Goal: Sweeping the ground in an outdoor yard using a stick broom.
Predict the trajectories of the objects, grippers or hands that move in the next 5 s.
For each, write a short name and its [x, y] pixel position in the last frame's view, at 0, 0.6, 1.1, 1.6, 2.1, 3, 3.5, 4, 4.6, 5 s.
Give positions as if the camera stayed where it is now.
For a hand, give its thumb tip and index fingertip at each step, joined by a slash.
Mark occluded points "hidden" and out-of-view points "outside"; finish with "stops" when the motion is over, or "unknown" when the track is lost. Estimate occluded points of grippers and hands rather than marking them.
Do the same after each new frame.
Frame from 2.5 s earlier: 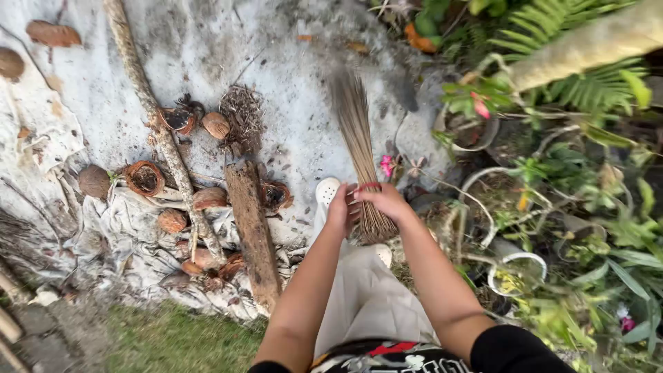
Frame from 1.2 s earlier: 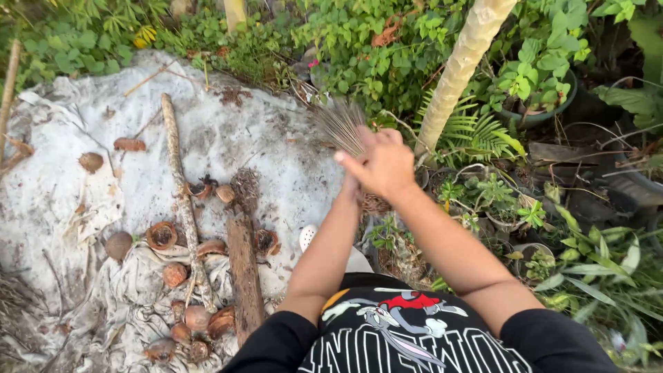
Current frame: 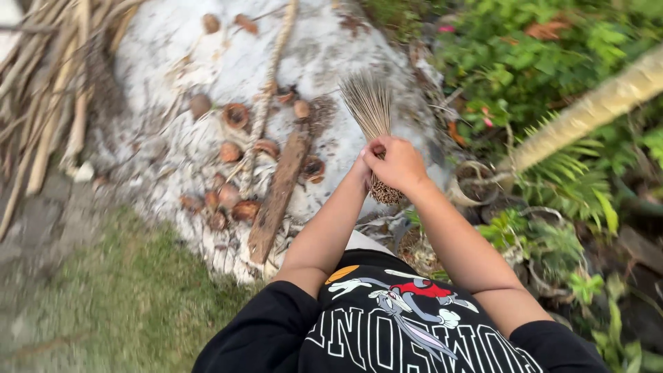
stick broom with red band: [375, 133] [246, 249] outside outside outside outside outside outside outside outside
left hand: [384, 140]/[392, 144] [258, 247]/[268, 239] outside/[205, 369] outside outside outside outside outside outside outside
right hand: [365, 154]/[371, 149] [250, 264]/[250, 263] outside outside outside outside outside outside outside outside

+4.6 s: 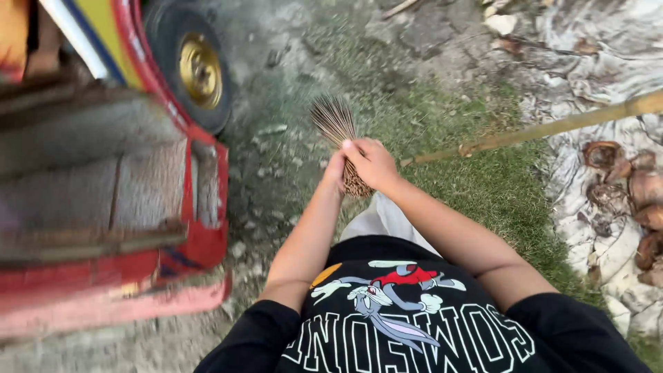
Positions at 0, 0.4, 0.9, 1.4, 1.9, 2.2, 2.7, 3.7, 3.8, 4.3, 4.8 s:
stick broom with red band: [343, 140] [343, 73] [331, 6] outside outside outside outside outside outside outside outside
left hand: [350, 143]/[361, 145] [352, 78]/[362, 82] [339, 18]/[347, 29] outside outside outside outside outside outside outside outside
right hand: [346, 145]/[348, 147] [355, 63]/[354, 69] [332, 21]/[358, 14] outside outside outside outside outside outside outside outside

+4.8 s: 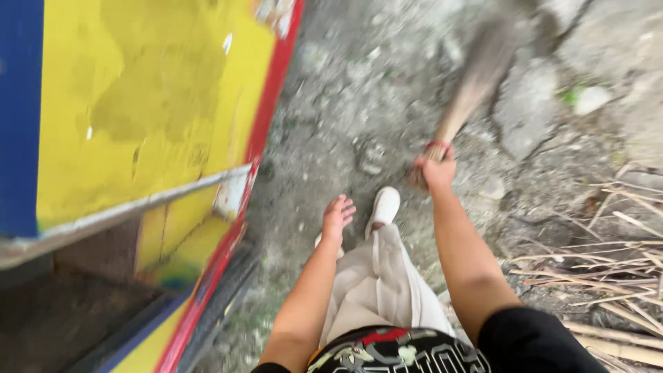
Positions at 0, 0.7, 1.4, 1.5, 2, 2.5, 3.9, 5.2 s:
stick broom with red band: [461, 106] [469, 135] [510, 75] [486, 78] [587, 74] outside [658, 68] outside
left hand: [341, 193]/[345, 191] [398, 168]/[398, 170] [387, 100]/[388, 106] [406, 90]/[407, 96] [556, 87]/[537, 115] outside/[655, 91] outside [653, 15]/[647, 35]
right hand: [423, 151]/[438, 140] [436, 181]/[454, 171] [467, 112]/[468, 104] [446, 119]/[456, 113] [545, 122]/[541, 113] outside outside outside

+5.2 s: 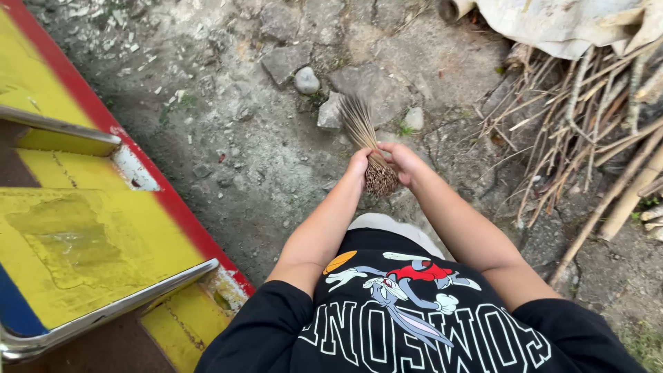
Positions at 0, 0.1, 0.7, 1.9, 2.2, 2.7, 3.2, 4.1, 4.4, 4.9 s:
stick broom with red band: [367, 140] [361, 140] [346, 142] [385, 121] [366, 143] [363, 137] [378, 115] [433, 73] [388, 22] [379, 13]
left hand: [372, 146]/[381, 150] [362, 144]/[371, 148] [352, 158]/[362, 166] [356, 152]/[358, 158] [361, 154]/[361, 159] [359, 154]/[361, 160] [361, 149]/[362, 155] [386, 92]/[387, 100] [363, 65]/[365, 72] [351, 50]/[352, 59]
right hand: [380, 144]/[372, 154] [366, 149]/[357, 157] [351, 162]/[350, 171] [384, 135]/[387, 141] [373, 153]/[372, 158] [369, 149]/[369, 153] [385, 126]/[383, 132] [418, 82]/[416, 88] [388, 45]/[384, 51] [380, 22]/[384, 31]

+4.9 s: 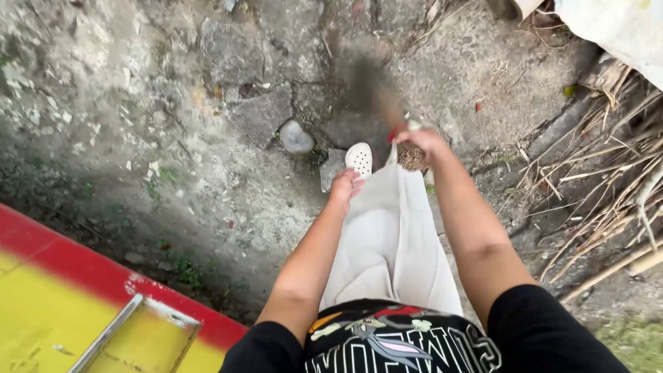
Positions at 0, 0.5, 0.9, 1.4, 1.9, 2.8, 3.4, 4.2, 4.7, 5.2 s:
stick broom with red band: [388, 112] [374, 55] [391, 25] outside outside [215, 100] [206, 101] [188, 118] [149, 109] [88, 80]
left hand: [353, 172]/[355, 169] [363, 131]/[367, 131] [374, 114]/[378, 113] [353, 116]/[357, 115] [287, 126]/[297, 121] [243, 163]/[254, 149] [237, 147]/[255, 133] [220, 153]/[236, 141] [192, 139]/[210, 125] [156, 124]/[175, 109]
right hand: [393, 143]/[398, 146] [386, 70]/[388, 77] [404, 84]/[415, 80] [385, 65]/[390, 55] [316, 30]/[328, 20] [225, 152]/[233, 144] [247, 126]/[256, 108] [205, 124]/[220, 123] [168, 114]/[181, 117] [104, 88]/[121, 91]

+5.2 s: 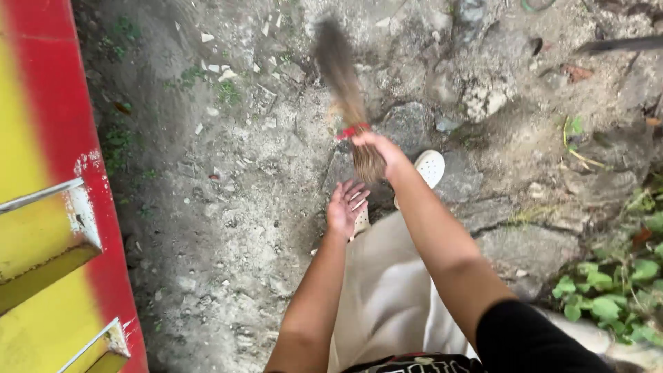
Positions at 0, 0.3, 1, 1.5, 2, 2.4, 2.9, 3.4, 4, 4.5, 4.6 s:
stick broom with red band: [351, 106] [400, 89] [399, 17] outside outside outside [483, 45] [541, 115] [614, 129] outside outside
left hand: [338, 182]/[354, 178] [346, 167]/[362, 166] [365, 93]/[381, 93] [319, 32]/[340, 39] [316, 7]/[341, 23] outside/[342, 14] [380, 13]/[387, 36] [446, 49]/[443, 68] [527, 96]/[511, 111] [587, 100]/[563, 113] [593, 105]/[566, 119]
right hand: [357, 139]/[353, 138] [365, 135]/[366, 137] [390, 71]/[387, 74] [338, 6]/[337, 12] outside [426, 8]/[424, 24] [442, 72]/[435, 76] [487, 125]/[480, 146] [557, 147]/[545, 158] [639, 197]/[622, 203] [641, 183]/[616, 194]

